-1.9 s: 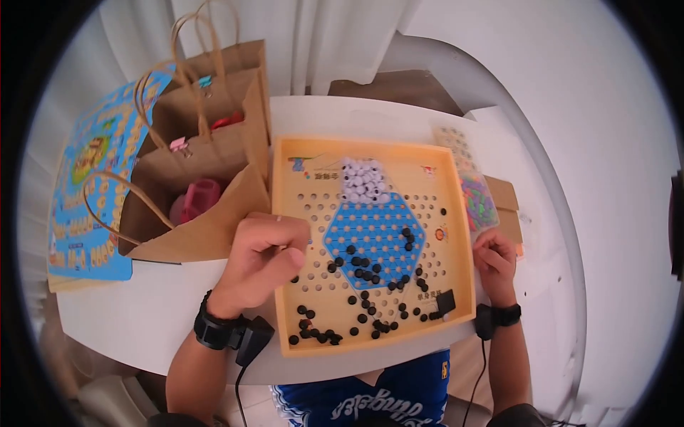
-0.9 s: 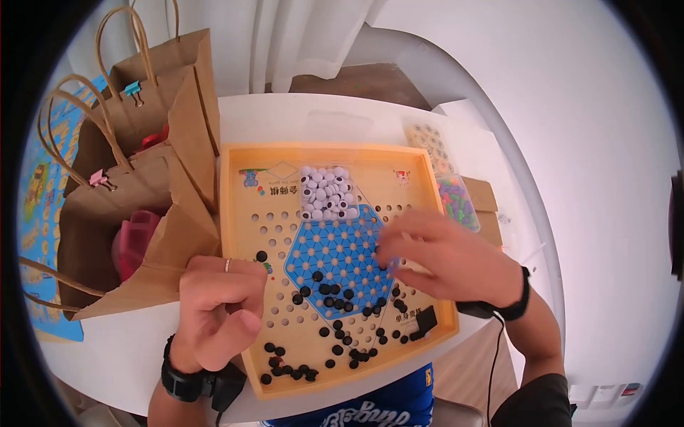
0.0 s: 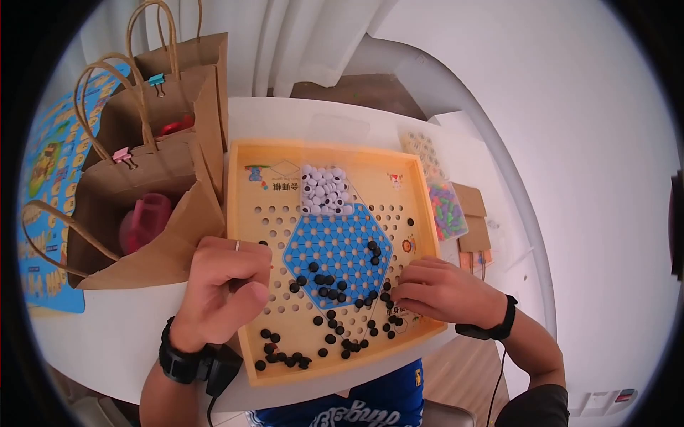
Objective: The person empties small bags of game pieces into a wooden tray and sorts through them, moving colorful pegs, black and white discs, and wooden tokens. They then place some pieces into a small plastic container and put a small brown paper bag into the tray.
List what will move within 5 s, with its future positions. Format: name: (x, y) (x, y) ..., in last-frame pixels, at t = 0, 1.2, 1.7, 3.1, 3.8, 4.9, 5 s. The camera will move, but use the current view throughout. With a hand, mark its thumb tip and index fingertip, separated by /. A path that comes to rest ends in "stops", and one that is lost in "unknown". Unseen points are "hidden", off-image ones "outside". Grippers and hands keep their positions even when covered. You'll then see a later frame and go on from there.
clear plastic box of white discs: (327, 191) (327, 191) (326, 191) (474, 224) stops
left hand: (269, 290)/(240, 294) (271, 283)/(244, 291) (277, 285)/(253, 292) (269, 279)/(255, 278) (268, 275)/(263, 275) (273, 283)/(246, 289) (273, 284)/(245, 291)
right hand: (403, 309)/(399, 298) (340, 185)/(332, 163) (328, 215)/(323, 191) (472, 247)/(479, 232) (528, 262)/(520, 246) (397, 174)/(379, 173) (374, 164)/(356, 165)

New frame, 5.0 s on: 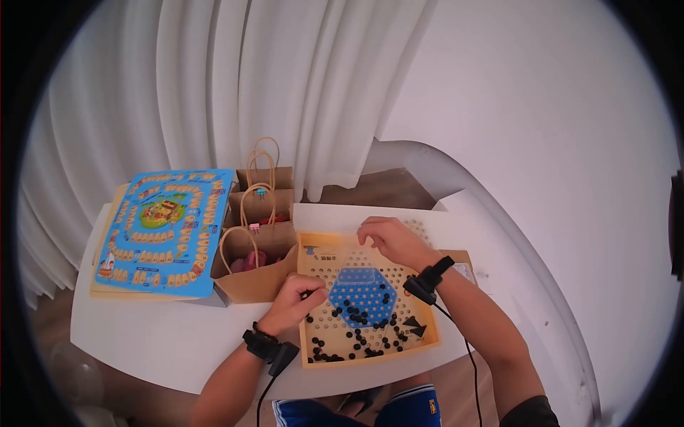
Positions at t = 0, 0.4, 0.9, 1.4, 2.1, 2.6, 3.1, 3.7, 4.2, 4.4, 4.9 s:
left hand: (326, 292)/(310, 299) (327, 292)/(312, 298) (328, 292)/(314, 300) (327, 293)/(314, 300) (344, 321)/(348, 311) (341, 311)/(346, 305) (368, 315)/(373, 306) (364, 292)/(366, 285) (359, 289)/(355, 286) (364, 309)/(365, 301) (366, 319)/(370, 315)
right hand: (375, 239)/(365, 240) (398, 263)/(392, 259) (383, 290)/(381, 283) (421, 263)/(416, 261) (442, 287)/(441, 288) stops

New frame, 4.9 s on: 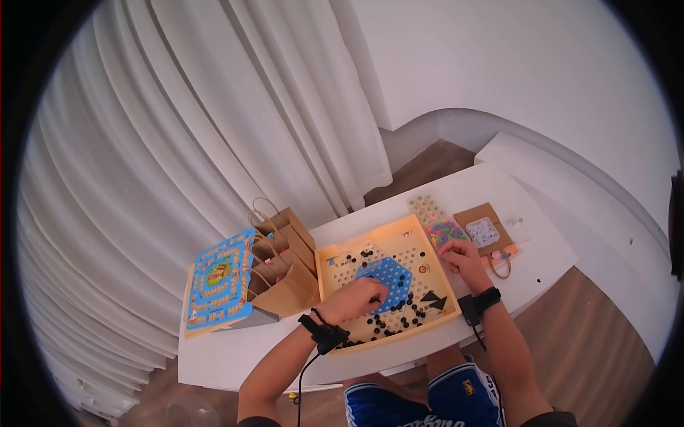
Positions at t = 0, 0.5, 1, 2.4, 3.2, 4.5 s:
left hand: (377, 304)/(380, 300) (359, 261)/(359, 257) (342, 276)/(344, 280) (336, 281)/(338, 289) stops

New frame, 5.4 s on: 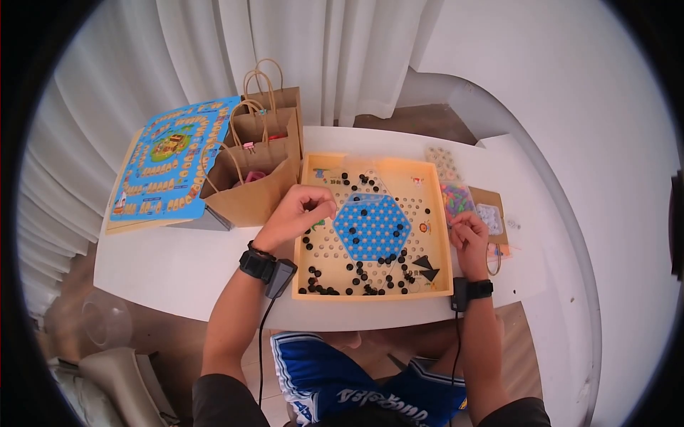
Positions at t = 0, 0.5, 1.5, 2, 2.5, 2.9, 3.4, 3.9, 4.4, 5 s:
right hand: (457, 224)/(455, 224) (457, 228)/(454, 228) (397, 230)/(391, 223) (381, 196)/(376, 190) (402, 265)/(400, 258) (398, 233)/(394, 223) (388, 257)/(384, 247) (392, 262)/(386, 255) (374, 189)/(370, 183) (370, 254)/(370, 249)

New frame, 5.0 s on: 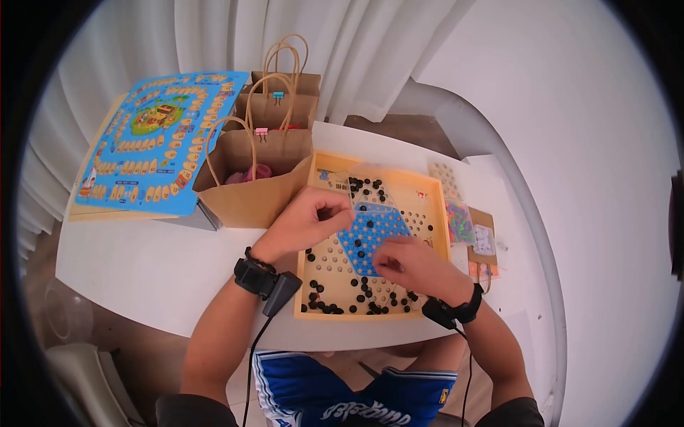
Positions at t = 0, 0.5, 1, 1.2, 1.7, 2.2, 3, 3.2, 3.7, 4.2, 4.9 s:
right hand: (380, 271)/(380, 266) (369, 258)/(364, 251) (376, 223)/(374, 216) (372, 244)/(367, 236) (393, 206)/(390, 198) (402, 255)/(401, 248) (391, 203)/(385, 192) (383, 235)/(373, 224) (370, 246)/(366, 237) (371, 252)/(367, 247) (365, 291)/(362, 282)

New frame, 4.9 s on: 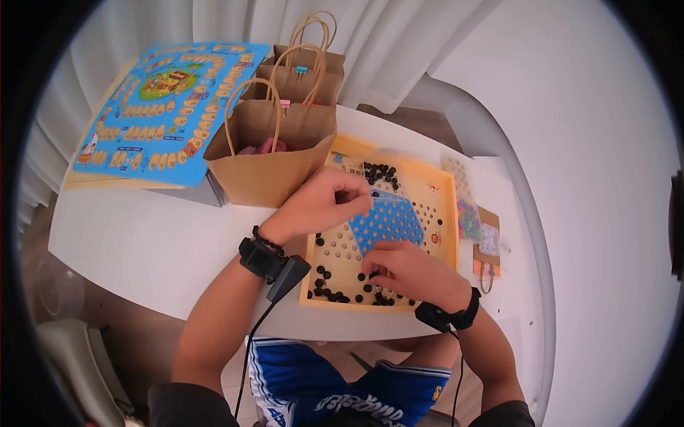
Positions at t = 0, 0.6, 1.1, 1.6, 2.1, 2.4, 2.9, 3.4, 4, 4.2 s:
left hand: (367, 205)/(357, 212) (367, 204)/(355, 212) (366, 203)/(357, 212) (364, 208)/(358, 216) (371, 209)/(377, 208) (331, 222)/(344, 214) (334, 223)/(337, 222) (357, 210)/(362, 207) (363, 205)/(365, 199) (353, 211)/(356, 206)
right hand: (374, 281)/(371, 271) (383, 264)/(378, 259) (413, 189)/(408, 180) (484, 211)/(478, 215) (486, 213)/(481, 220) (485, 214)/(481, 219) (481, 214)/(478, 219) stops

